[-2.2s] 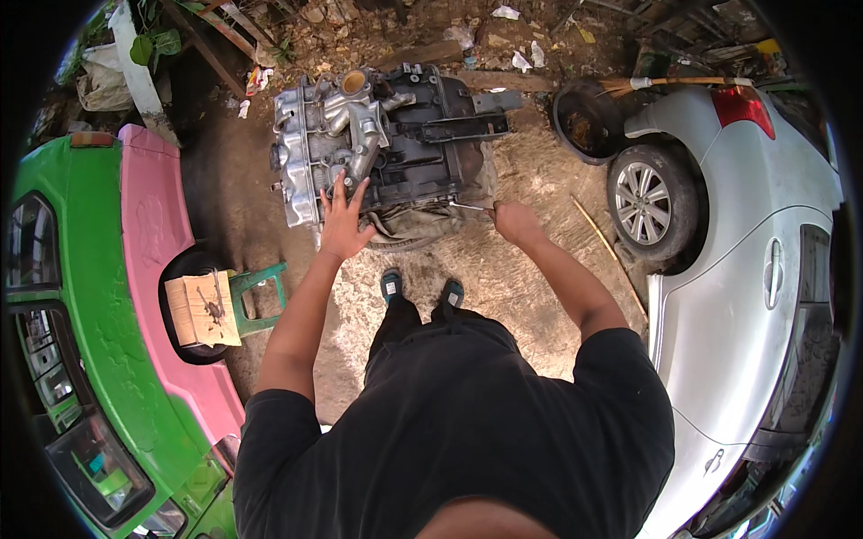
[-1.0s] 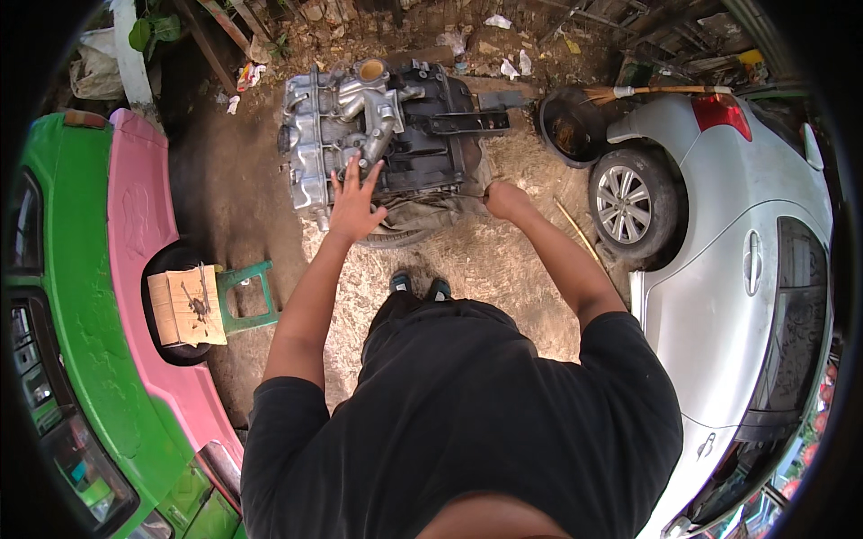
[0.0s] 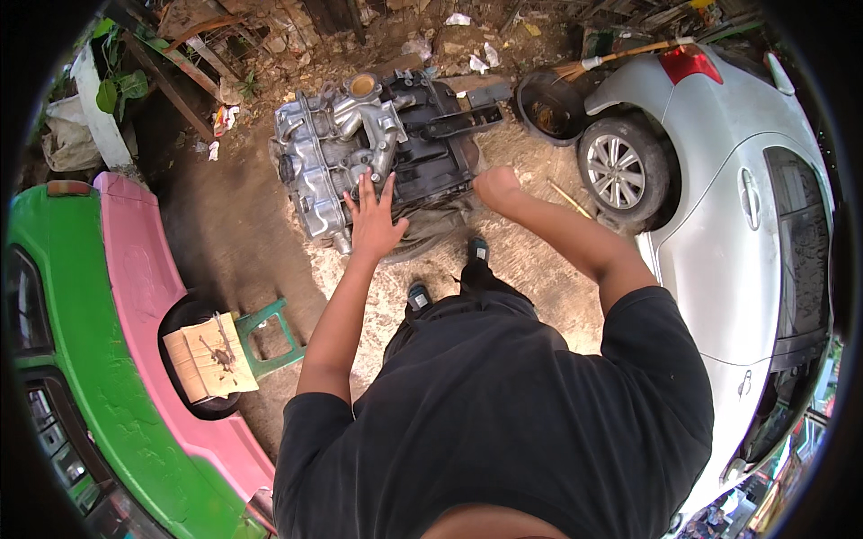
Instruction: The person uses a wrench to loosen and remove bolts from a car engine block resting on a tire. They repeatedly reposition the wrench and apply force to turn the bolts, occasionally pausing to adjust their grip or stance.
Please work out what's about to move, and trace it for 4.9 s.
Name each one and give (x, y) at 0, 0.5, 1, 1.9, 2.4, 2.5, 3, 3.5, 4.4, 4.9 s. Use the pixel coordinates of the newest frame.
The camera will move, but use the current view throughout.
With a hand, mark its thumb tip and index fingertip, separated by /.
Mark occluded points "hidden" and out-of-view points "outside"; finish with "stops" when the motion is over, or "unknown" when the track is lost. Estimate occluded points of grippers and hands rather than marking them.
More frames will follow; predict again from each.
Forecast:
silver combination wrench: (468, 190) (484, 193) (476, 210) (487, 193) (484, 194) (482, 195) (470, 209) (470, 215) (484, 200) (480, 198)
left hand: (402, 219)/(389, 172) (396, 228)/(384, 180) (391, 235)/(380, 187) unknown
right hand: (486, 188)/(487, 188) (494, 191)/(508, 193) (488, 212)/(498, 219) (496, 194)/(513, 198) (497, 194)/(508, 197) (494, 196)/(506, 200) (479, 208)/(484, 212) (482, 219)/(487, 225) (494, 208)/(496, 209) (492, 200)/(494, 200)

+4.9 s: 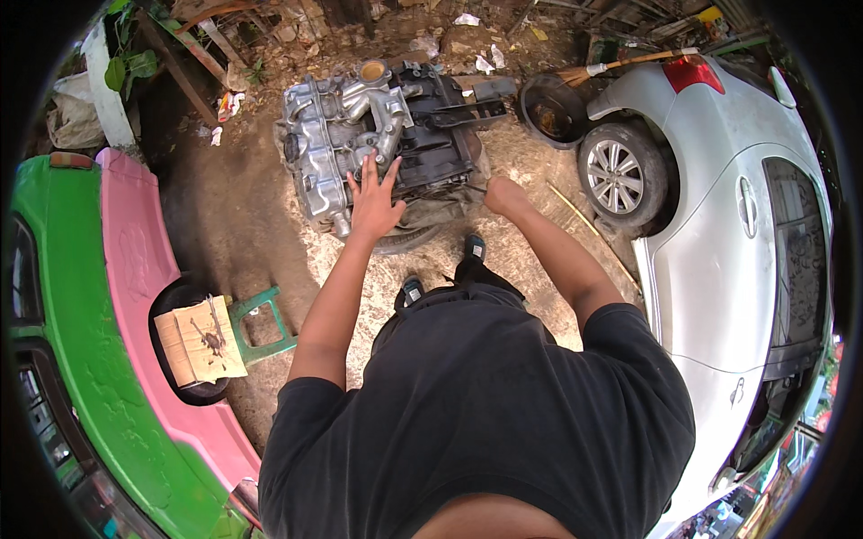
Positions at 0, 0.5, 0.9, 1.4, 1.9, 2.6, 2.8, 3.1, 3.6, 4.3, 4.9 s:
right hand: (492, 192)/(494, 193) (483, 175)/(484, 173) (481, 172)/(484, 178) (485, 176)/(488, 180) (478, 183)/(479, 184) (508, 180)/(508, 182) (508, 188)/(506, 190) (503, 187)/(506, 191) (504, 193)/(502, 193) (502, 202)/(508, 204) (503, 189)/(504, 189)

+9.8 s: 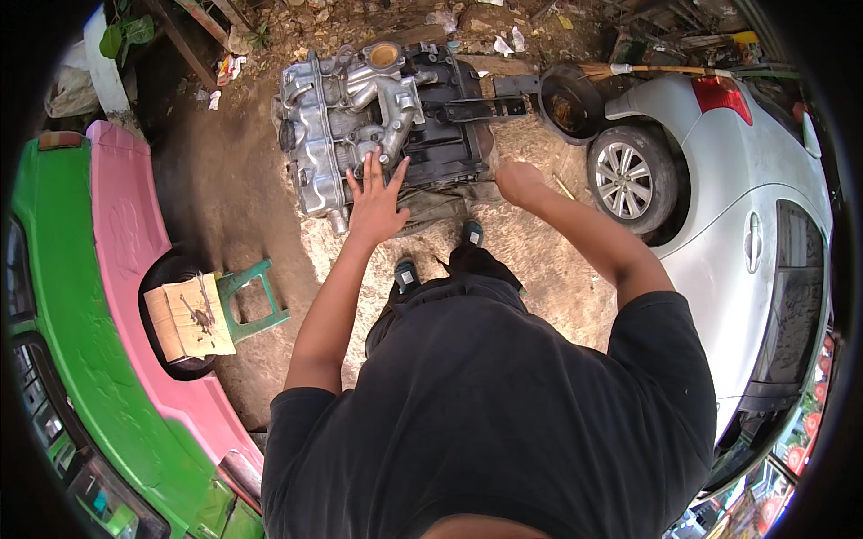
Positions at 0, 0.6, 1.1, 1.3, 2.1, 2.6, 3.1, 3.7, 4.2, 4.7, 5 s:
silver combination wrench: (489, 181) (483, 183) (495, 187) (492, 188) (487, 189) (489, 197) (456, 201) (336, 287) (244, 309) (210, 305) (207, 315)
left hand: (403, 209)/(405, 157) (405, 210)/(404, 156) (402, 212)/(405, 160) (400, 214)/(403, 162) (396, 218)/(400, 166) (387, 203)/(389, 157) (338, 246)/(316, 218) (294, 380)/(277, 379) (253, 379)/(241, 376) (242, 368)/(234, 364) (237, 364)/(230, 360)
right hand: (507, 183)/(507, 185) (501, 185)/(502, 188) (506, 192)/(516, 195) (507, 193)/(513, 196) (503, 194)/(506, 193) (500, 203)/(506, 206) (469, 212)/(476, 208) (350, 292)/(363, 280) (252, 315)/(263, 306) (222, 312)/(223, 308) (217, 317)/(214, 310)

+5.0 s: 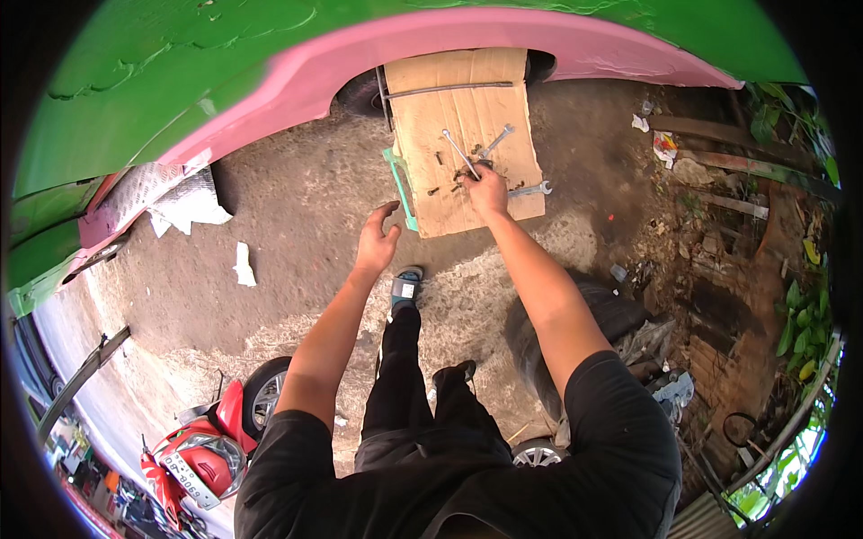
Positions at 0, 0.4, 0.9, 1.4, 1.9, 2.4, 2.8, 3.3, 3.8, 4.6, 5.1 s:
silver combination wrench: (461, 154) (450, 163) (510, 195) (568, 365) (589, 460) (578, 449) (574, 442) stops
left hand: (396, 227)/(394, 202) (385, 232)/(382, 208) (387, 245)/(385, 218) (457, 338)/(464, 313) (573, 425)/(591, 411) (593, 451)/(607, 451) (599, 443)/(624, 440) (597, 442)/(623, 437) unknown
right hand: (462, 179)/(470, 170) (463, 182)/(468, 173) (505, 221)/(506, 219) (547, 384)/(550, 376) (574, 461)/(574, 457) (571, 444)/(570, 441) (570, 435)/(568, 433) stops

